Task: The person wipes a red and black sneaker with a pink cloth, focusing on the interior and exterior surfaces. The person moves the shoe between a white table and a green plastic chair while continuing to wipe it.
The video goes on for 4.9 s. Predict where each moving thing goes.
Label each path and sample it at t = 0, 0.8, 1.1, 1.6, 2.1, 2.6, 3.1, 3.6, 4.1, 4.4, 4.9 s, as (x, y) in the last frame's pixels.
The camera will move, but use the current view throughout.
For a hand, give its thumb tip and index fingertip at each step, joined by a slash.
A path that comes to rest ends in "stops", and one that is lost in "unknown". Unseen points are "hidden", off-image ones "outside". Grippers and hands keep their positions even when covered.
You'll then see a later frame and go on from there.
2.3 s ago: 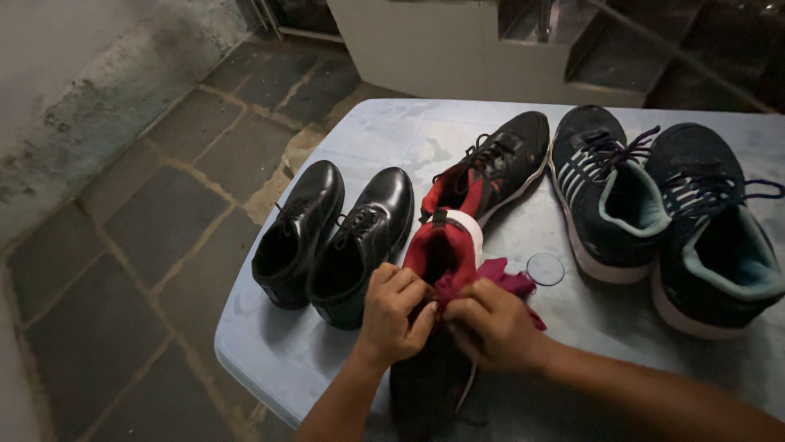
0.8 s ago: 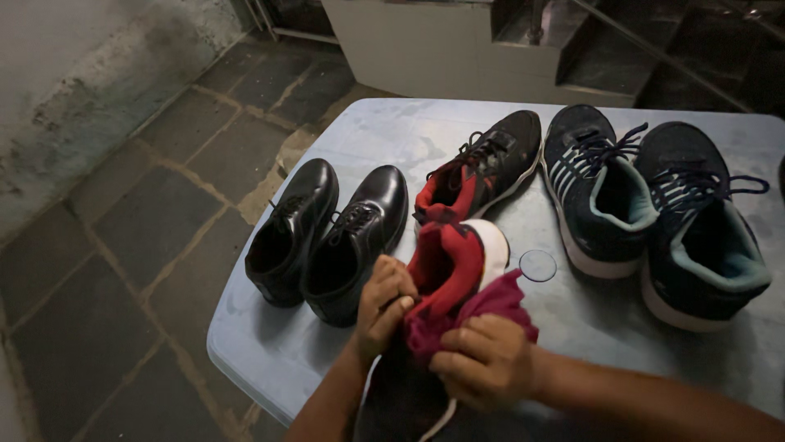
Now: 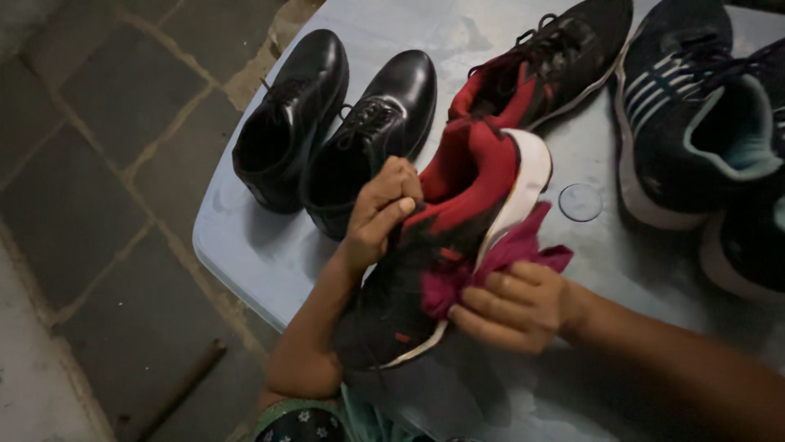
red and black sneaker: (435, 246) (441, 255) (448, 260) (456, 257) (445, 262) (452, 271) (470, 246) (459, 242) (469, 264) (467, 289) (470, 291)
pink cloth: (497, 264) (508, 242) (517, 183) (520, 247) (521, 240) (517, 272) (526, 275) (532, 269) (563, 277) (649, 346) (723, 202)
left hand: (410, 207)/(409, 212) (411, 215)/(411, 219) (414, 232)/(412, 229) (446, 237)/(443, 232) (454, 228)/(448, 221) (467, 224)/(461, 224) (459, 226)/(469, 220) (450, 223)/(452, 218) (476, 268)/(487, 255) (487, 293)/(507, 272) (481, 344)/(504, 278)
right hand: (474, 313)/(459, 303) (475, 294)/(472, 289) (534, 207)/(540, 193) (468, 300)/(457, 284) (469, 271)/(469, 265) (530, 268)/(526, 265) (542, 277)/(538, 274) (566, 285)/(564, 279) (622, 256)/(610, 248) outside/(760, 316) outside

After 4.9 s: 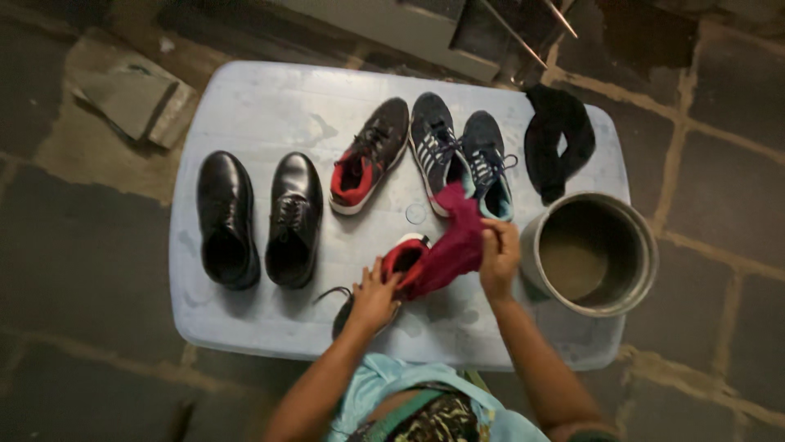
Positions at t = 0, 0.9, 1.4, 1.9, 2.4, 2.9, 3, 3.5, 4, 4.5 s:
red and black sneaker: (386, 285) (412, 294) (419, 300) (420, 297) stops
pink cloth: (451, 243) (450, 299) (477, 250) (457, 252) (460, 301) (465, 255) (464, 268) (459, 299) (453, 259) (424, 340)
left hand: (400, 306)/(399, 273) (416, 306)/(409, 281) (426, 302)/(425, 275) (410, 319)/(391, 287) (412, 320)/(392, 286) (407, 343)/(392, 293) (408, 343)/(392, 293) (408, 344)/(392, 294) (408, 343)/(391, 293) (402, 329)/(391, 289)
right hand: (486, 233)/(486, 226) (464, 317)/(456, 300) (480, 259)/(482, 236) (461, 269)/(464, 250) (464, 315)/(462, 294) (445, 273)/(457, 248) (441, 287)/(449, 263) (469, 307)/(463, 285) (432, 290)/(453, 256) (427, 346)/(415, 329)

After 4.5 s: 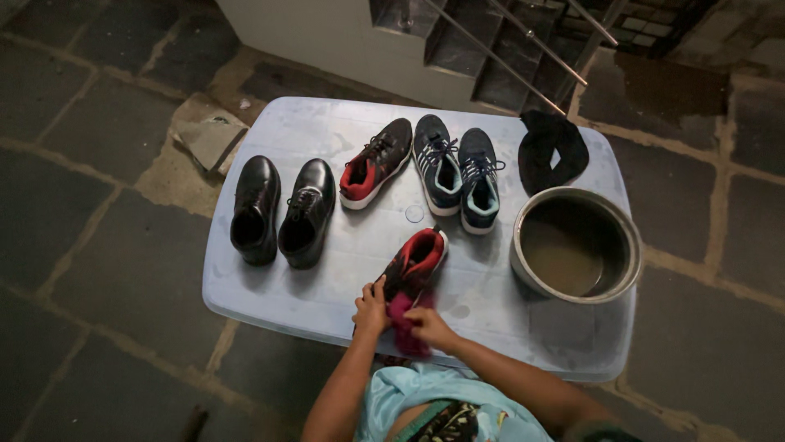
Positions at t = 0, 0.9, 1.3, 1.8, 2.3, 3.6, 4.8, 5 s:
red and black sneaker: (407, 273) (410, 271) (408, 274) (412, 276) (413, 275) (455, 280) stops
pink cloth: (408, 319) (414, 307) (437, 270) (429, 292) (456, 263) outside (533, 323) (511, 310)
left hand: (393, 314)/(383, 271) (398, 324)/(383, 275) (397, 326)/(383, 276) (395, 325)/(385, 275) (394, 325)/(385, 275) (533, 313)/(527, 255) (494, 325)/(499, 308) (482, 312)/(484, 302)
right hand: (411, 325)/(401, 308) (421, 321)/(409, 303) (440, 269)/(447, 248) (449, 288)/(440, 276) (444, 267)/(450, 244) outside (560, 338)/(568, 311) (545, 327)/(551, 306)

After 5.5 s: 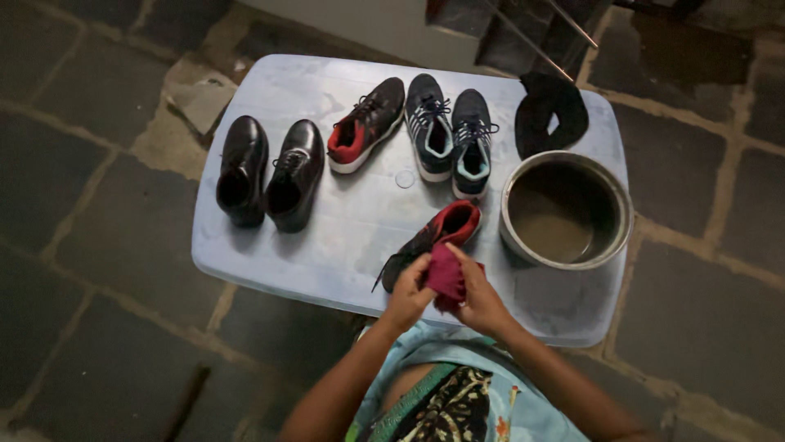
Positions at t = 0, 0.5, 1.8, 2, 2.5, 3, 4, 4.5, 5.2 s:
pink cloth: (448, 274) (478, 265) (318, 241) (307, 238) (297, 223) (316, 217) (525, 211) (610, 257) (618, 217)
left hand: (441, 284)/(444, 261) (401, 278)/(393, 254) (294, 294)/(261, 281) (282, 277)/(252, 264) (257, 256)/(228, 240) (265, 234)/(240, 213) (444, 278)/(428, 246) (463, 237)/(459, 215) (454, 228)/(438, 235)
right hand: (443, 305)/(449, 248) (491, 270)/(491, 245) (322, 238)/(315, 209) (310, 233)/(301, 205) (300, 218)/(295, 194) (320, 213)/(317, 188) (545, 215)/(542, 181) (633, 259)/(630, 226) (645, 214)/(632, 186)

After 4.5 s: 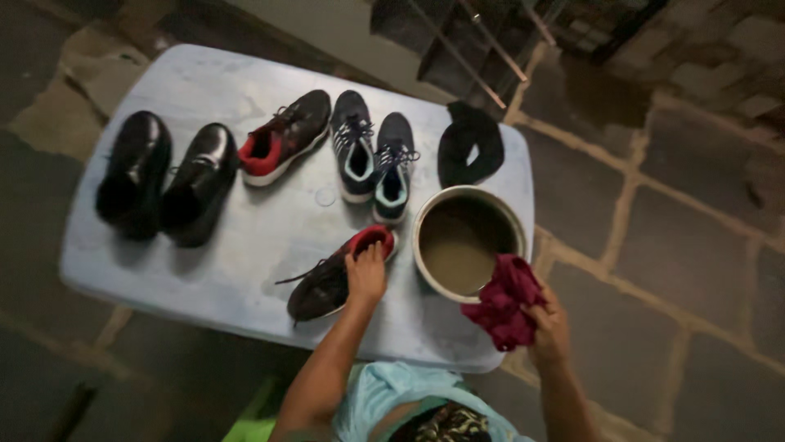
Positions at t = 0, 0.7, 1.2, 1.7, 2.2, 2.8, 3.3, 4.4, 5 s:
red and black sneaker: (341, 273) (348, 267) (542, 308) (595, 373) outside outside outside outside outside
pink cloth: (505, 302) (514, 265) (666, 292) (647, 349) (628, 432) outside outside outside outside
left hand: (379, 265)/(376, 242) (364, 262)/(347, 268) (542, 311)/(525, 294) (591, 368)/(567, 342) outside outside outside outside outside
right hand: (524, 306)/(525, 273) (536, 265)/(529, 236) (686, 295)/(671, 253) (659, 387)/(659, 373) (635, 431)/(617, 428) outside outside outside outside

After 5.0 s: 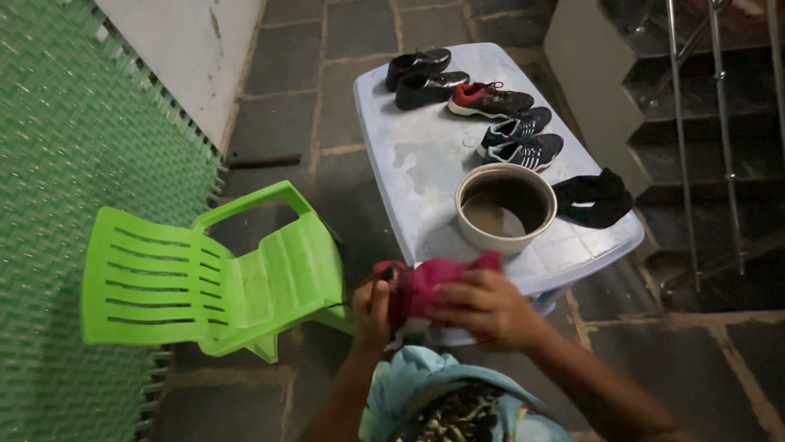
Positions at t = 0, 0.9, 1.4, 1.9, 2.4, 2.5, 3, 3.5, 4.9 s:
red and black sneaker: (399, 301) (389, 318) (386, 317) (352, 308) (366, 306) (356, 308) (355, 314) (350, 304) (376, 300)
pink cloth: (439, 282) (402, 306) (425, 267) (402, 285) (388, 316) (401, 284) (401, 299) (388, 297) (426, 261)
left hand: (380, 282)/(395, 283) (372, 312)/(384, 300) (348, 330)/(356, 309) (287, 336)/(296, 314) (294, 357)/(315, 326) (285, 356)/(307, 326) (285, 363)/(314, 327) (268, 363)/(295, 336) (377, 380)/(352, 359)
right hand: (447, 321)/(434, 304) (439, 330)/(414, 317) (444, 290)/(427, 265) (421, 327)/(408, 296) (398, 341)/(380, 322) (409, 321)/(399, 290) (408, 337)/(388, 307) (408, 336)/(391, 299) (435, 271)/(420, 244)

